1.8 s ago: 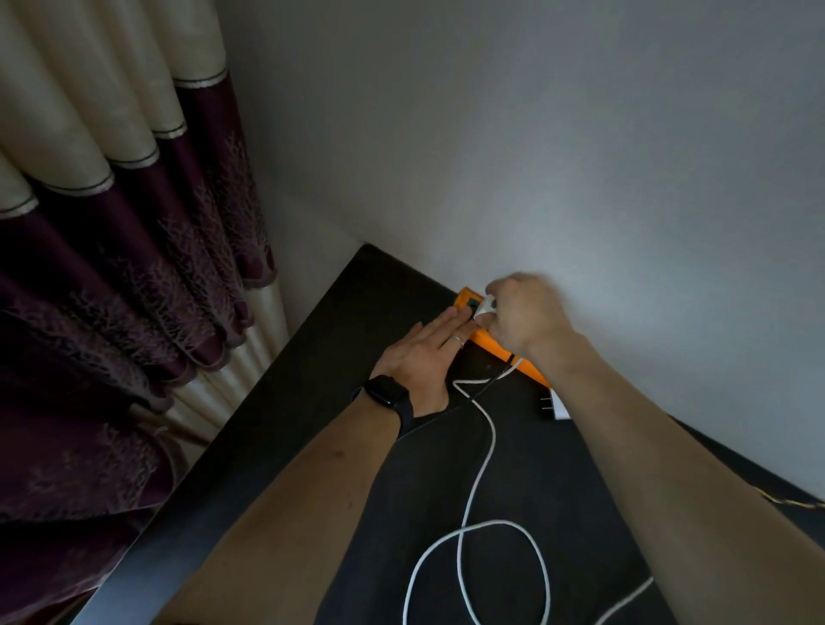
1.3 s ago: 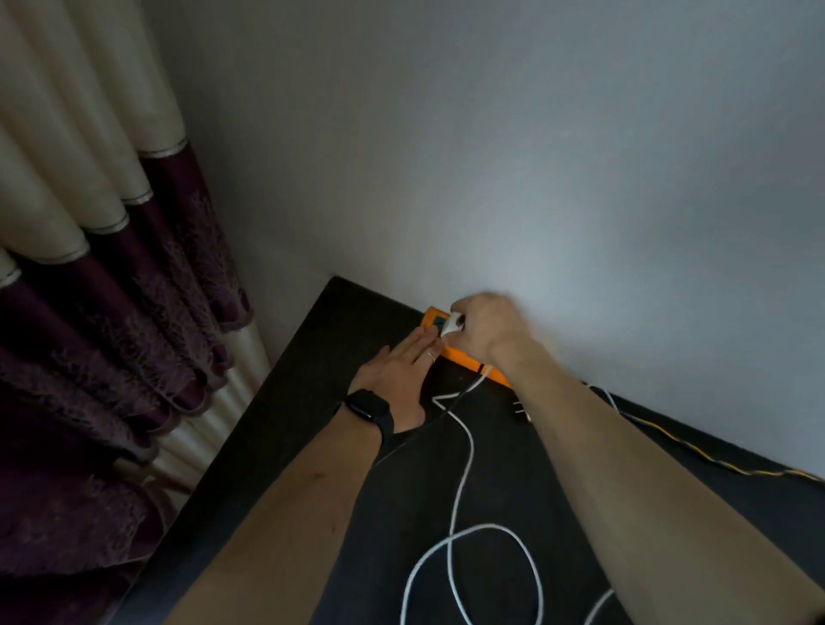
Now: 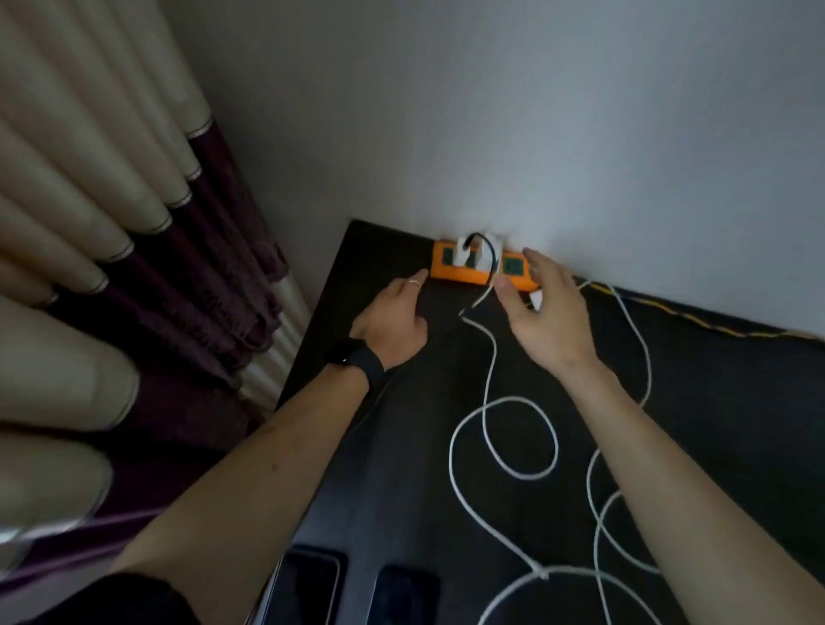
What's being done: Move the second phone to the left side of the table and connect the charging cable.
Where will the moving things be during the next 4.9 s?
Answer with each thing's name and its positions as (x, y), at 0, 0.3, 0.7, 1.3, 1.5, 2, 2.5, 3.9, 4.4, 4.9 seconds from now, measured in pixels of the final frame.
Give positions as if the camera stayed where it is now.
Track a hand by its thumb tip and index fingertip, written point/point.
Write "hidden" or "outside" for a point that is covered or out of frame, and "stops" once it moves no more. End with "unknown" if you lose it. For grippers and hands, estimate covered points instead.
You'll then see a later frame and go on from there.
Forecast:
dark blue smartphone: (404, 598) (404, 598) (389, 579) (385, 591) (389, 602) (412, 572) (489, 553) outside outside outside
white charging cable: (485, 402) (485, 402) (485, 402) (485, 402) (485, 402) (487, 452) (550, 539) (630, 617) (629, 606) (611, 569)
long white charging cable: (592, 470) (592, 470) (592, 470) (616, 578) (613, 572) (607, 554) stops
left hand: (417, 315)/(420, 266) (392, 552)/(395, 493) outside outside outside outside outside outside outside outside
right hand: (499, 280)/(521, 253) outside/(528, 605) outside/(550, 599) outside outside outside outside outside outside outside

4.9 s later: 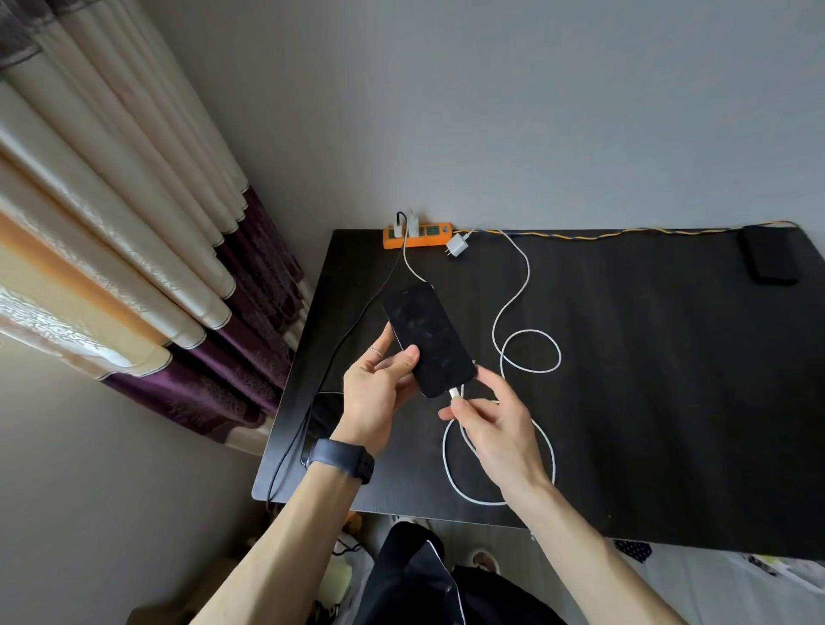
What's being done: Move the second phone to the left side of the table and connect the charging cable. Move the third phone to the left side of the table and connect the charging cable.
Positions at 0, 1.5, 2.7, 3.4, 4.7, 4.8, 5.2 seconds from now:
dark blue smartphone: (429, 339) (370, 424) stops
black smartphone: (770, 254) (770, 254) (770, 254) (770, 254) outside outside outside
white charging cable: (419, 277) (418, 346) stops
left hand: (418, 354)/(402, 325) (381, 461)/(366, 421) (786, 386)/(779, 338) outside outside outside outside
right hand: (455, 395)/(464, 363) (400, 512)/(403, 466) outside outside outside outside outside

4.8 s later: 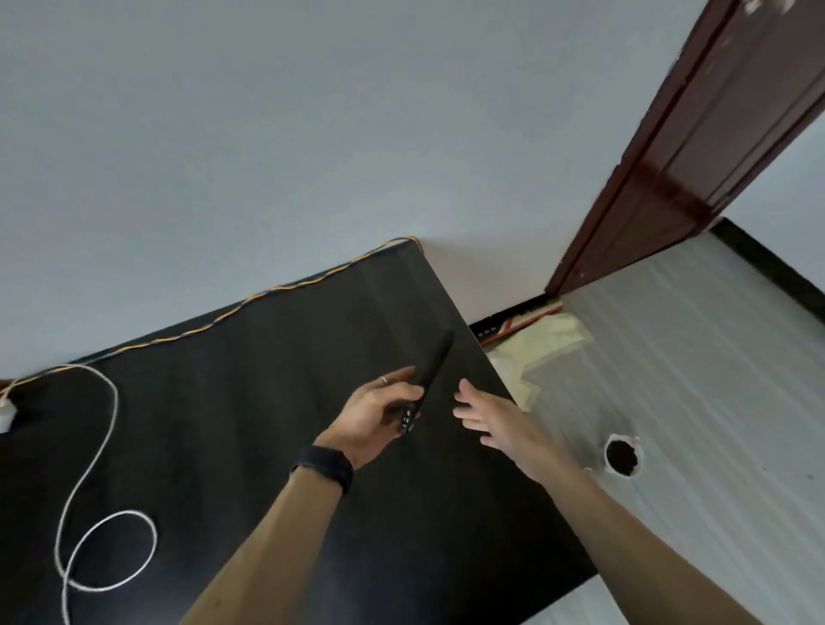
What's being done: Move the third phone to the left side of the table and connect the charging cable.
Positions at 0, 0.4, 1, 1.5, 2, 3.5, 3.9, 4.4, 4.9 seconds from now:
black smartphone: (427, 381) (435, 523) outside outside outside outside outside stops
left hand: (425, 394)/(422, 373) outside/(395, 512) outside outside outside outside outside outside outside
right hand: (461, 377)/(456, 395) (449, 557)/(441, 535) outside outside outside outside outside outside (9, 471)/(22, 449)

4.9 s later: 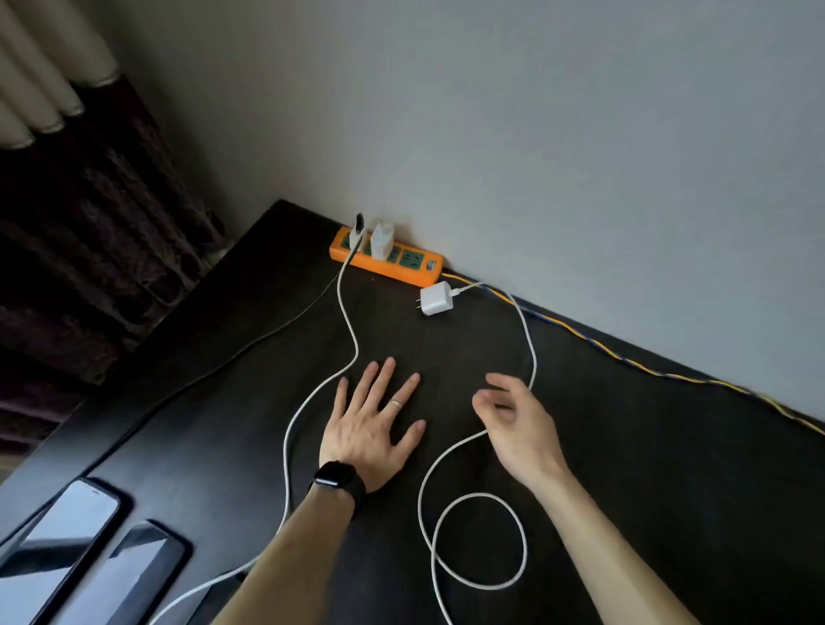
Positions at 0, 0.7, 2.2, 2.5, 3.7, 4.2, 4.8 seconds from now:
black smartphone: (217, 599) (217, 599) (217, 599) (217, 599) (217, 599) (217, 599) (250, 604)
long white charging cable: (429, 541) (429, 541) (429, 541) (429, 541) (429, 541) (429, 541) (445, 512)
white square charger plug: (436, 299) (434, 313) (407, 251) (405, 256) stops
left hand: (421, 421)/(413, 371) (409, 414)/(406, 370) (408, 408)/(404, 364) (407, 410)/(402, 365) (411, 414)/(406, 369) outside/(303, 606) outside
right hand: (474, 400)/(481, 379) (435, 306)/(440, 312) (388, 251)/(401, 256) (403, 242)/(410, 256) (455, 387)/(444, 377) outside outside

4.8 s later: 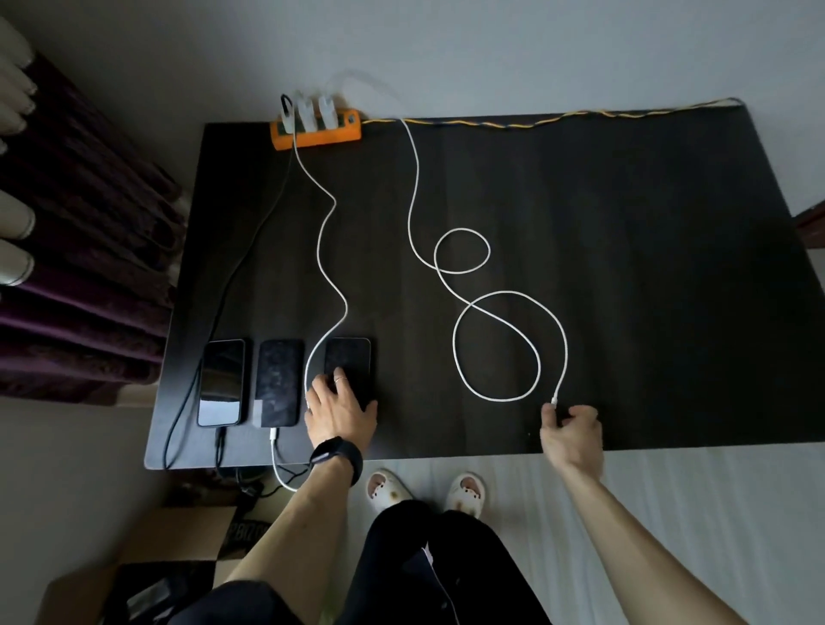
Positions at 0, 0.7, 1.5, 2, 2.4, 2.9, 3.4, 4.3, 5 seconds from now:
black smartphone: (348, 374) (399, 373) (481, 300) (518, 298) (573, 278) (584, 282) (601, 292) (604, 262) (599, 260)
long white charging cable: (437, 269) (459, 300) (522, 375) (534, 382) (544, 391) (515, 419) (548, 397) (556, 365) (539, 365)
left hand: (380, 402)/(336, 371) (424, 355)/(409, 379) (477, 335)/(471, 313) (524, 334)/(515, 310) (588, 313)/(585, 301) (604, 318)/(613, 308) (621, 334)/(624, 318) (634, 323)/(596, 248) (612, 321)/(559, 217)
right hand: (549, 407)/(569, 417) (653, 384)/(645, 374) (675, 363)/(670, 331) (677, 408)/(669, 397) outside (733, 382)/(711, 403) (733, 384)/(718, 407) (730, 379)/(716, 403) (688, 386)/(671, 400)

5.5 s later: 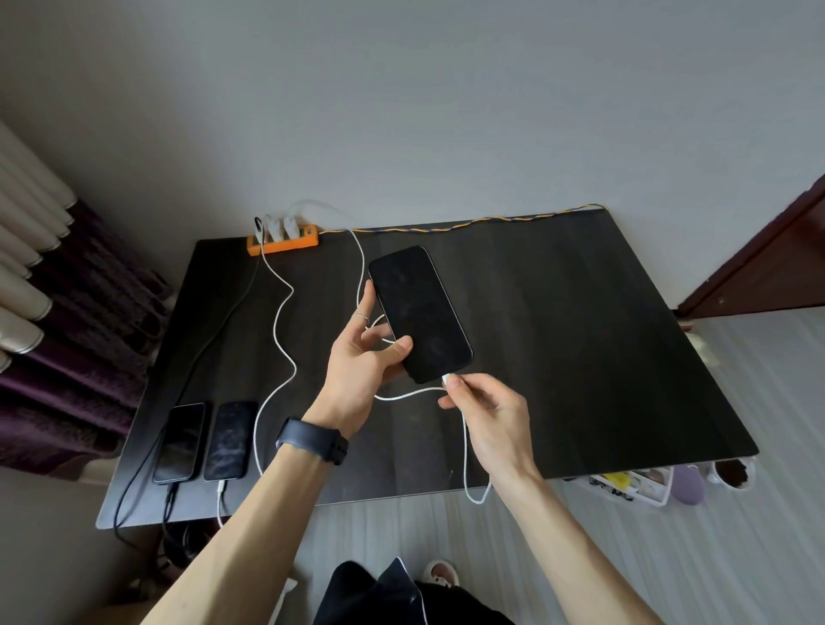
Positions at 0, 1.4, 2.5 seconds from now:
black smartphone: (420, 313) (295, 434) (284, 433)
long white charging cable: (406, 394) (355, 330) (355, 330)
left hand: (407, 345)/(373, 289) (240, 487)/(239, 444) (227, 487)/(237, 446)
right hand: (450, 377)/(446, 386) (305, 454)/(319, 461) (338, 454)/(348, 441)

